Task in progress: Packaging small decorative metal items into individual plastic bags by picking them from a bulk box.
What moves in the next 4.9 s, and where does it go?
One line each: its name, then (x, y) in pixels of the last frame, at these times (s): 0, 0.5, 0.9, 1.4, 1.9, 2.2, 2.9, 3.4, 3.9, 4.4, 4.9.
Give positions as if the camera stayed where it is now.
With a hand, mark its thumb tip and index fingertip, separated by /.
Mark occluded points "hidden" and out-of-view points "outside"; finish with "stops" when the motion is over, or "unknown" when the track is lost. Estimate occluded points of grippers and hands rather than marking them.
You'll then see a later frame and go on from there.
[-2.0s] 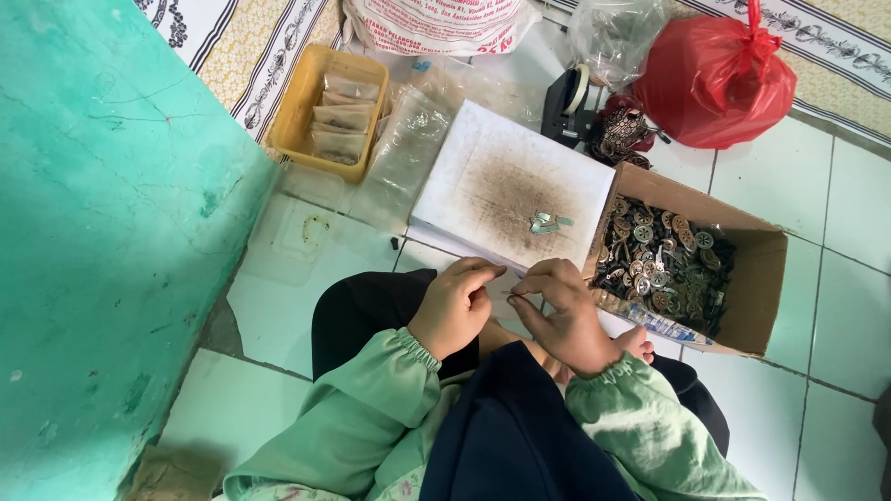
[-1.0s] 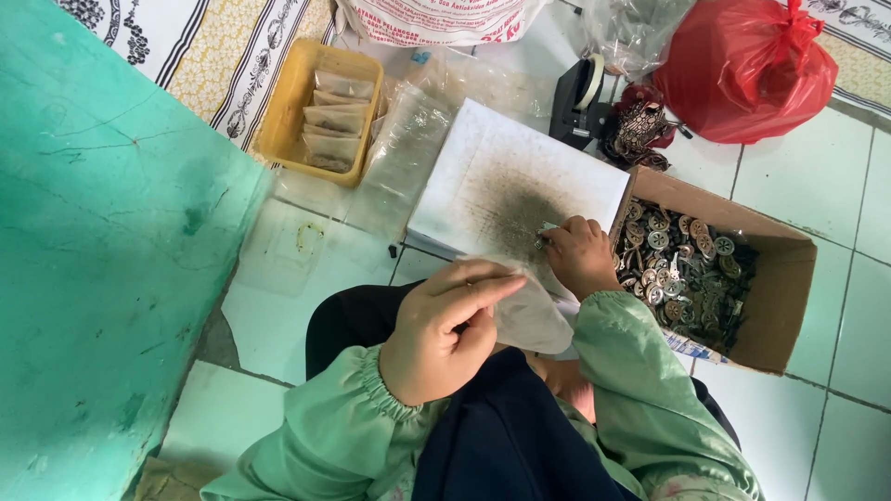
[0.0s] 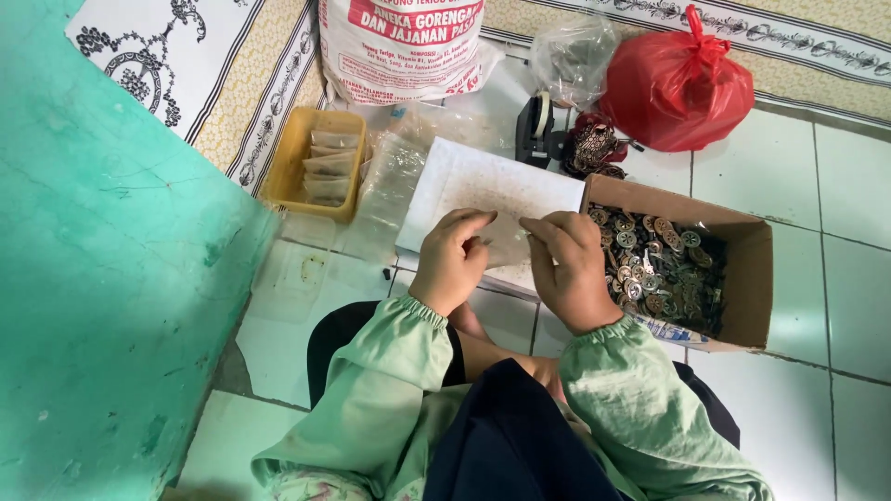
small clear plastic bag: (504, 244) (515, 225) (506, 231) (511, 247) (514, 254) (512, 260) (521, 259) (511, 238) (502, 240) stops
small silver metal piece: (523, 239) (523, 239) (523, 239) (523, 239) (523, 239) (523, 239) (523, 239) (523, 239) (523, 237) (524, 236) (539, 214)
left hand: (475, 242)/(494, 215) (476, 224)/(505, 195) (472, 225)/(497, 197) (479, 244)/(501, 218) (484, 253)/(506, 225) (483, 257)/(504, 229) (503, 244)/(525, 220) (481, 235)/(501, 206) (472, 242)/(493, 211) (470, 244)/(489, 214) (477, 246)/(497, 217)
right hand: (536, 231)/(523, 220) (561, 244)/(557, 235) (538, 256)/(547, 244) (552, 257)/(549, 244) (556, 245)/(545, 242) (552, 254)/(552, 250) (542, 236)/(533, 239) (535, 243)/(536, 237) (523, 234)/(529, 234) (528, 237)/(531, 233) (554, 216)/(542, 213)

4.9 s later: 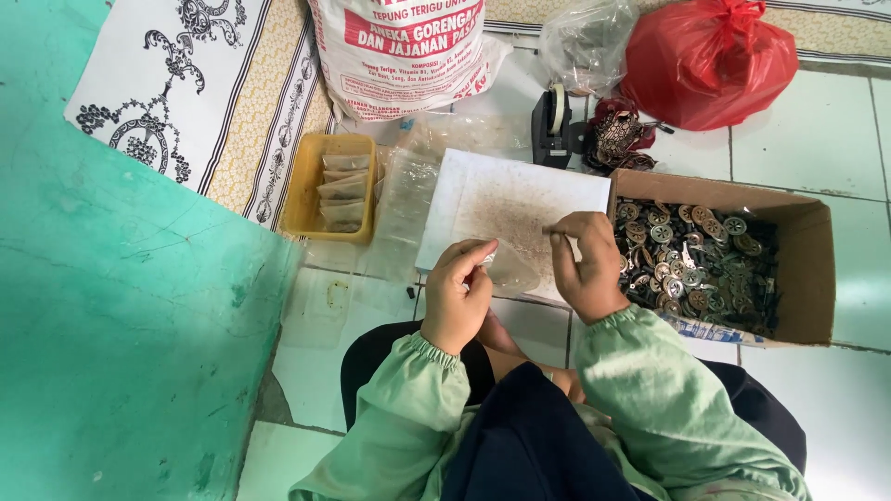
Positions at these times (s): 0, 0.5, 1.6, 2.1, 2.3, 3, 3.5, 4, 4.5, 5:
small clear plastic bag: (510, 267) (532, 300) (628, 409) (579, 268) (567, 244) (548, 258) (540, 259) (541, 262) stops
left hand: (481, 271)/(497, 241) (503, 293)/(530, 272) (590, 389)/(612, 374) (554, 237)/(571, 221) (539, 278)/(548, 272) (539, 315)/(536, 295) (535, 264)/(544, 230) (538, 270)/(544, 235) (536, 275)/(541, 238) (516, 304)/(522, 284)
right hand: (559, 232)/(546, 230) (545, 323)/(554, 299) (672, 378)/(687, 368) (618, 246)/(615, 231) (596, 280)/(590, 279) (560, 309)/(563, 297) (540, 267)/(552, 231) (543, 270)/(550, 233) (539, 272)/(548, 235) (552, 291)/(553, 263)

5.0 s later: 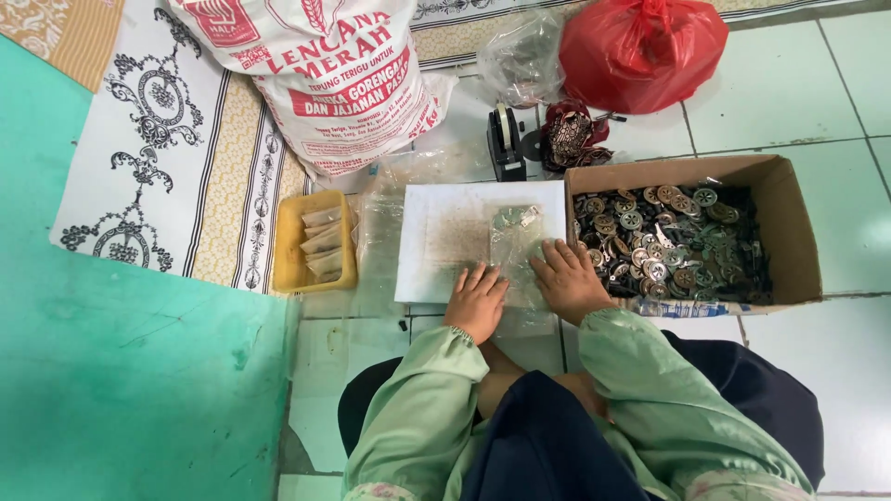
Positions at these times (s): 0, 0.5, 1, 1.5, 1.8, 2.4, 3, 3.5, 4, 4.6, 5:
small clear plastic bag: (518, 262) (521, 271) (518, 272) (520, 271) (521, 269) (519, 274) (521, 272) (521, 273) (519, 272) (519, 281) (522, 281)
left hand: (502, 303)/(506, 281) (493, 322)/(505, 297) (504, 314)/(501, 312) (500, 301)/(487, 274) (519, 319)/(517, 299) (512, 313)/(512, 306) (503, 295)/(503, 284) (510, 303)/(509, 301) (510, 304)/(507, 302) (501, 295)/(501, 279) (528, 332)/(526, 292)
right hand: (537, 282)/(532, 254) (554, 317)/(540, 297) (549, 310)/(548, 305) (549, 296)/(556, 269) (550, 296)/(559, 279) (535, 311)/(536, 304) (541, 296)/(541, 280) (538, 302)/(541, 285) (525, 308)/(533, 297) (540, 293)/(542, 273) (546, 291)/(549, 278)

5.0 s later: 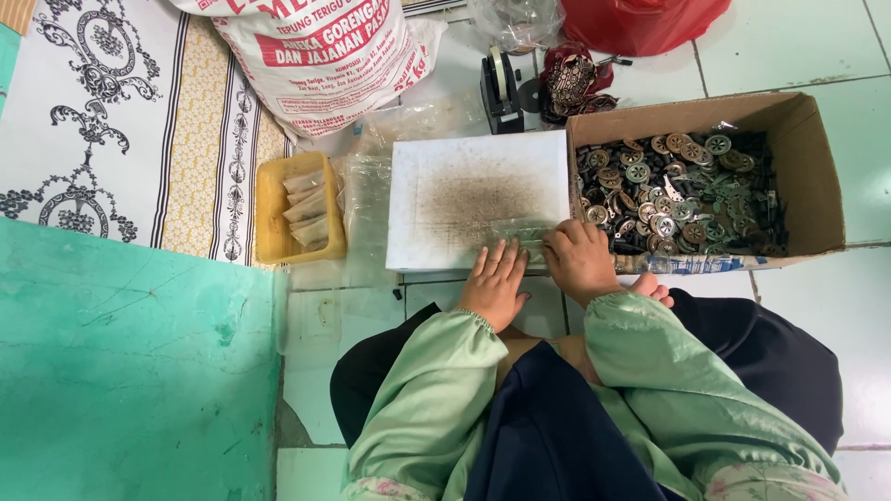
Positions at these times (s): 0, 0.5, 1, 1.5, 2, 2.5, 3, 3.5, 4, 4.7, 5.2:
small clear plastic bag: (521, 241) (521, 234) (527, 230) (507, 217) (494, 214) (502, 217) (506, 218) (512, 220) (507, 214) (531, 212) (535, 211)
strip of clear tape: hidden hidden hidden hidden hidden (510, 109) (534, 113) (537, 103) (517, 208) (545, 199) (552, 200)
left hand: (527, 294)/(525, 252) (520, 291)/(530, 252) (520, 280)/(530, 241) (509, 257)/(507, 228) (498, 246)/(501, 238) (506, 249)/(512, 239) (507, 249)/(515, 230) (513, 248)/(519, 236) (502, 234)/(506, 234) (495, 219)/(511, 211) (504, 222)/(512, 221)
right hand: (546, 250)/(550, 237) (529, 295)/(538, 243) (536, 278)/(543, 231) (527, 148)/(528, 138) (512, 100)/(521, 104) (518, 104)/(519, 102) (536, 124)/(551, 108) (544, 102)/(553, 94) (533, 202)/(532, 193) (541, 205)/(554, 195) (542, 213)/(563, 200)

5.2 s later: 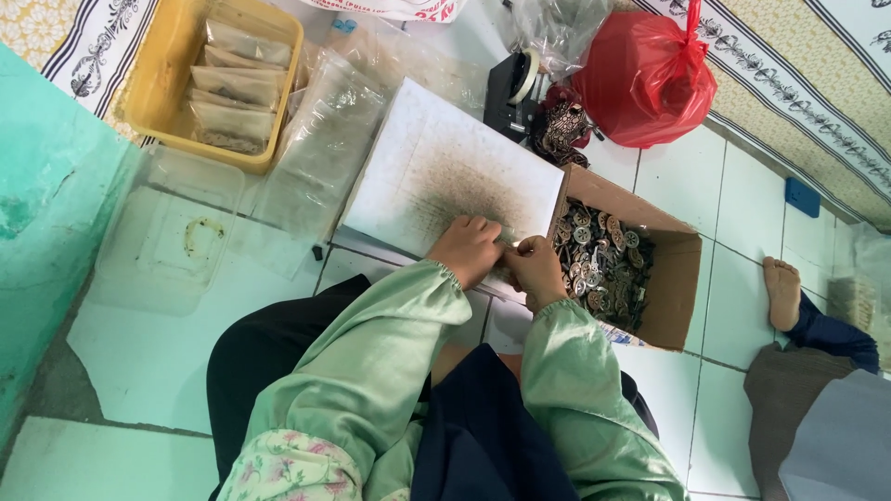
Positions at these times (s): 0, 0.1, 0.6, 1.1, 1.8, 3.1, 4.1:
small clear plastic bag: (504, 250) (505, 251) (507, 249) (506, 253) (502, 246) (483, 222) (167, 74)
left hand: (485, 250)/(489, 252) (486, 250)/(489, 252) (487, 251)/(488, 254) (492, 248)/(487, 255) (489, 249)/(493, 247) (472, 217)/(465, 216) (130, 79)/(92, 97)
right hand: (500, 252)/(519, 250) (500, 252)/(519, 251) (505, 255)/(521, 258) (521, 283)/(524, 280) (477, 290)/(494, 257) (495, 238)/(498, 225) (201, 67)/(187, 39)

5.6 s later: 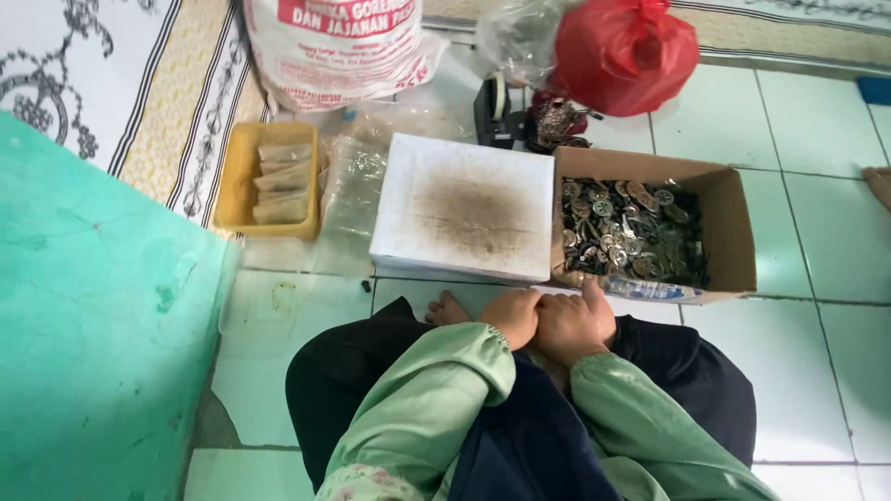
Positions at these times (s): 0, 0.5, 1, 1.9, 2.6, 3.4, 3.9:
left hand: (535, 307)/(533, 300) (541, 341)/(488, 316) (537, 327)/(493, 311) (513, 317)/(505, 308) (572, 282)/(568, 271) (567, 286)/(570, 274) (586, 255)/(586, 239)
right hand: (536, 309)/(551, 308) (537, 337)/(556, 341) (521, 336)/(515, 320) (532, 314)/(527, 308) (593, 261)/(592, 274) (586, 260)/(583, 255) (597, 253)/(591, 250)

